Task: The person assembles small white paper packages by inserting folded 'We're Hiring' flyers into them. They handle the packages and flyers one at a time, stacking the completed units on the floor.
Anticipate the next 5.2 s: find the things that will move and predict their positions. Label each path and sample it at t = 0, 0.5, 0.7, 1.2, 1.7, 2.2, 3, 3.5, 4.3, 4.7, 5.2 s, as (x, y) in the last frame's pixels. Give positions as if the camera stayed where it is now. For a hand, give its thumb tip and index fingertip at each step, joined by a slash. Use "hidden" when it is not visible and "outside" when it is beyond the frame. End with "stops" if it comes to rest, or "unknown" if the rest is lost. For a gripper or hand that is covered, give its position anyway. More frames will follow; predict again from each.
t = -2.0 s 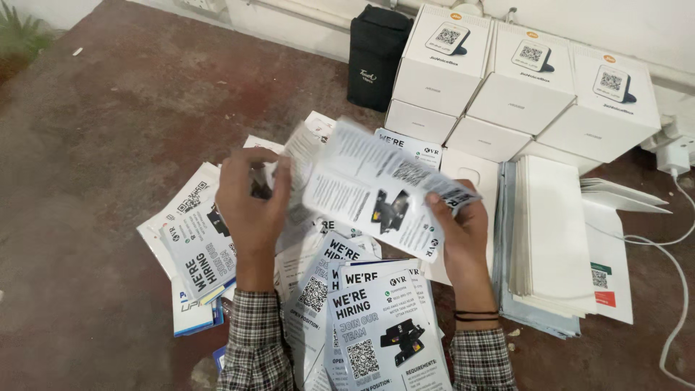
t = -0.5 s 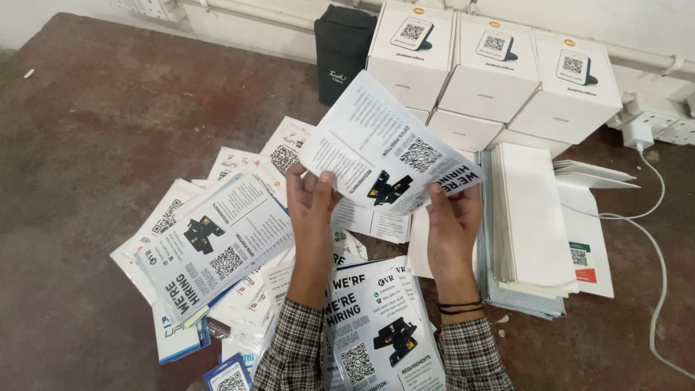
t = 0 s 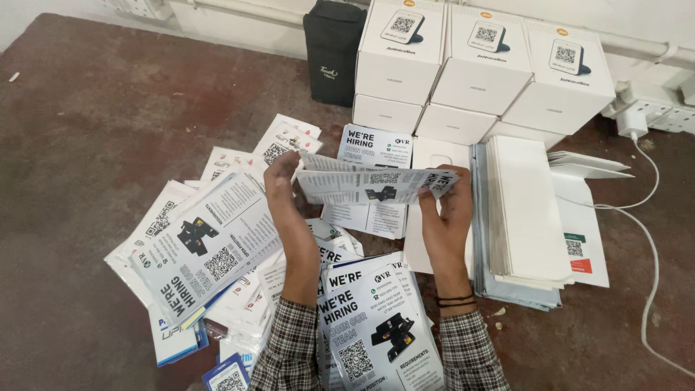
bunch of We're Hiring flyers: (375, 182) (380, 190) (392, 185) (361, 142) (375, 161) (393, 203) (377, 170) (372, 171) (367, 184) stops
left hand: (283, 180)/(294, 157) (292, 175)/(325, 171) (277, 179)/(296, 158) (340, 178)/(335, 153) (347, 185)/(336, 160) (358, 199)/(336, 165) (349, 198)/(337, 173) (339, 207)/(339, 177) (380, 244)/(374, 230) (385, 298)/(383, 237) (365, 266)/(372, 240)
right hand: (423, 189)/(433, 174) (426, 192)/(437, 177) (431, 188)/(446, 179) (382, 198)/(394, 176) (394, 193)/(400, 175) (401, 201)/(409, 170) (398, 207)/(413, 178) (370, 224)/(373, 195) (401, 186)/(395, 186) (381, 202)/(381, 195) (383, 204)/(381, 197)

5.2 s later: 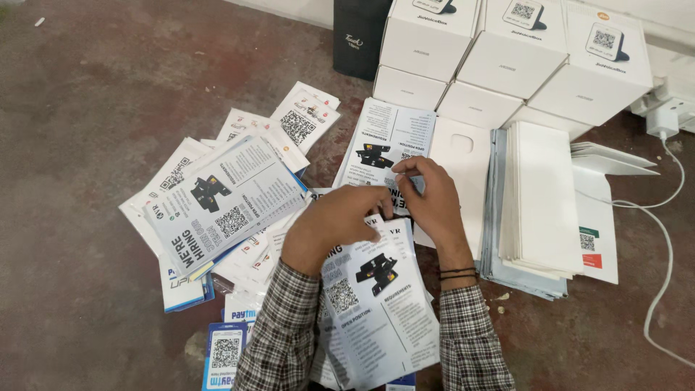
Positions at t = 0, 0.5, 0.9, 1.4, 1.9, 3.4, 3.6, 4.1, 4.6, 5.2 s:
small bunch of We're Hiring flyers: (375, 299) (369, 254) (361, 223) (319, 136) (322, 143) (371, 199) (361, 150) (388, 149) (395, 150) (381, 136)
left hand: (375, 238)/(384, 213) (367, 203)/(373, 190) (348, 171)/(348, 164) (256, 119)/(258, 122) (266, 122)/(265, 120) (330, 146)/(335, 134) (294, 125)/(301, 112) (310, 130)/(317, 115) (331, 140)/(309, 108) (344, 144)/(314, 107)
right hand: (399, 178)/(398, 171) (385, 185)/(383, 183) (388, 193)/(387, 195) (370, 213)/(371, 197) (359, 233)/(355, 206) (413, 182)/(415, 142) (433, 166)/(440, 133) (432, 166)/(446, 152) (428, 165)/(435, 157) (423, 166)/(423, 150)

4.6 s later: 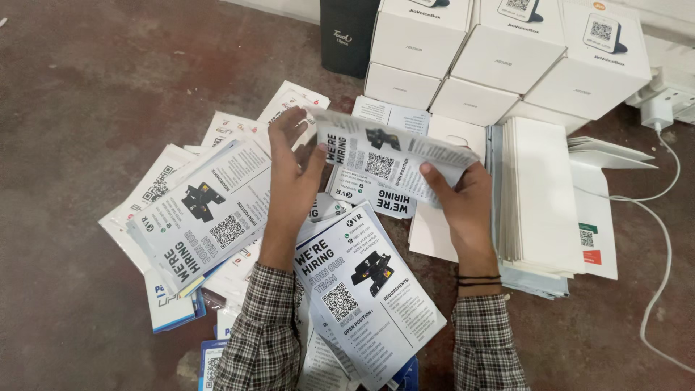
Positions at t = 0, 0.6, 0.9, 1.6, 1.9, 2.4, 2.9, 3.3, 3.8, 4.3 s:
small bunch of We're Hiring flyers: (391, 155) (377, 142) (362, 152) (390, 150) (389, 154) (378, 149) stops
We're Hiring flyer: hidden hidden hidden hidden hidden (335, 208) (321, 206) (338, 200) (340, 192) (295, 137)
left hand: (322, 144)/(299, 111) (336, 149)/(304, 111) (328, 139)/(289, 106) (351, 157)/(331, 122) (352, 170)/(343, 135) (324, 164)/(333, 133) (306, 147)/(312, 131) (335, 180)/(342, 158) (331, 174)/(321, 146) (258, 124)/(233, 108)
right hand: (423, 166)/(430, 158) (419, 169)/(417, 151) (407, 175)/(417, 155) (418, 168)/(420, 168) (410, 175)/(416, 169) (345, 215)/(350, 200) (347, 211)/(344, 204) (367, 191)/(366, 185) (390, 174)/(401, 174) (340, 249)/(337, 227)

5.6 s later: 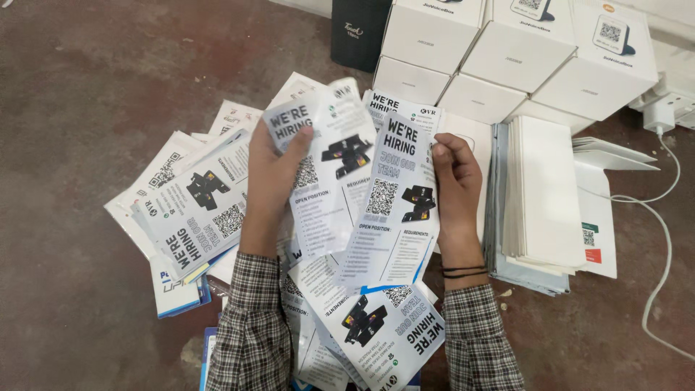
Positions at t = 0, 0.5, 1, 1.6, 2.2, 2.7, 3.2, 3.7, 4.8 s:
We're Hiring flyers with blue-edged sheet: (393, 201) (383, 200) (373, 162) (405, 143) (403, 146) (401, 129) (400, 152) (400, 144) (400, 138)
left hand: (307, 128)/(300, 116) (380, 171)/(378, 147) (364, 137)/(350, 113) (368, 140)/(359, 125) (366, 151)/(355, 118) (354, 144)/(349, 125) (363, 166)/(350, 126) (364, 165)/(353, 129) (370, 177)/(371, 135)
right hand: (437, 147)/(431, 142) (430, 148)/(442, 137) (387, 165)/(412, 124) (409, 159)/(428, 130) (407, 162)/(430, 128) (406, 159)/(420, 137) (422, 163)/(444, 134) (406, 168)/(435, 137) (411, 167)/(414, 145)

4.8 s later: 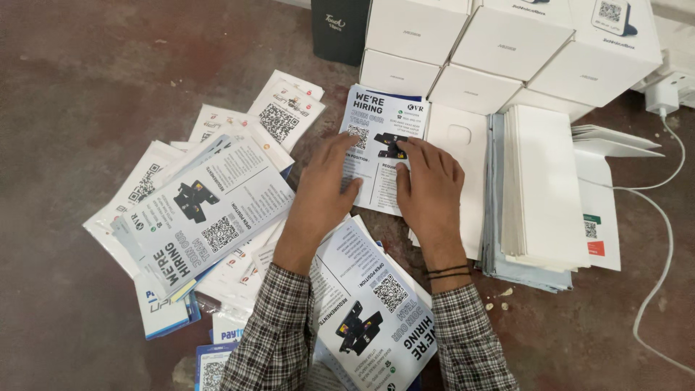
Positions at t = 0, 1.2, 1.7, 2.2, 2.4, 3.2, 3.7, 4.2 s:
We're Hiring flyers with blue-edged sheet: (380, 150) (342, 181) stops
We're Hiring flyer: (205, 210) (214, 217) (232, 216) (245, 207) (257, 186) (268, 188) (284, 173) hidden
glossy We're Hiring flyers: (371, 312) (371, 312) (371, 312) (371, 312) (371, 312) (359, 317) (377, 239) (367, 207)
left hand: (358, 182)/(356, 139) (268, 180)/(225, 143) (250, 162)/(233, 147) (238, 140)/(224, 132) (224, 129)/(208, 123) (213, 134)/(209, 130) (229, 123)/(238, 129) (359, 168)/(357, 146)
right hand: (401, 170)/(402, 146) (326, 214)/(327, 205) (329, 212)/(329, 204) (323, 258)/(317, 234) (330, 271)/(314, 236) (330, 263)/(321, 233) (416, 181)/(427, 165) (404, 155)/(426, 134)

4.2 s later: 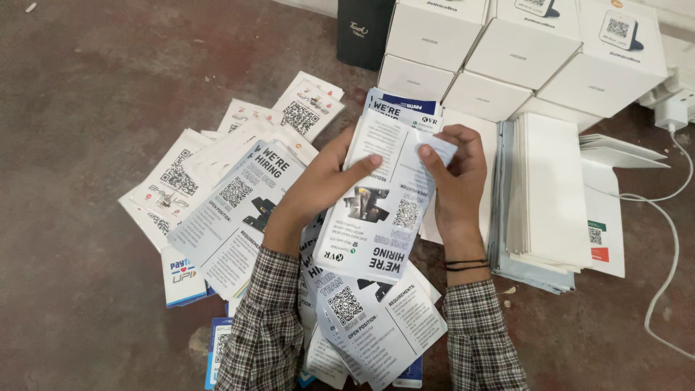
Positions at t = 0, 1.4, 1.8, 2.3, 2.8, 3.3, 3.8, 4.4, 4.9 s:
glossy We're Hiring flyers: (382, 198) (401, 149) (401, 140) (403, 145) stops
left hand: (380, 155)/(378, 136) (368, 154)/(360, 126) (360, 158)/(350, 130) (364, 162)/(357, 134) (360, 161)/(354, 141) (360, 162)/(354, 137) (360, 162)/(354, 136) (359, 163)/(356, 141) (289, 139)/(280, 121)
right hand: (421, 148)/(444, 130) (413, 162)/(428, 131) (413, 159)/(428, 129) (420, 161)/(453, 120) (385, 179)/(396, 144) (366, 212)/(370, 169) (374, 216)/(371, 171) (369, 208)/(372, 169) (342, 194)/(342, 177)

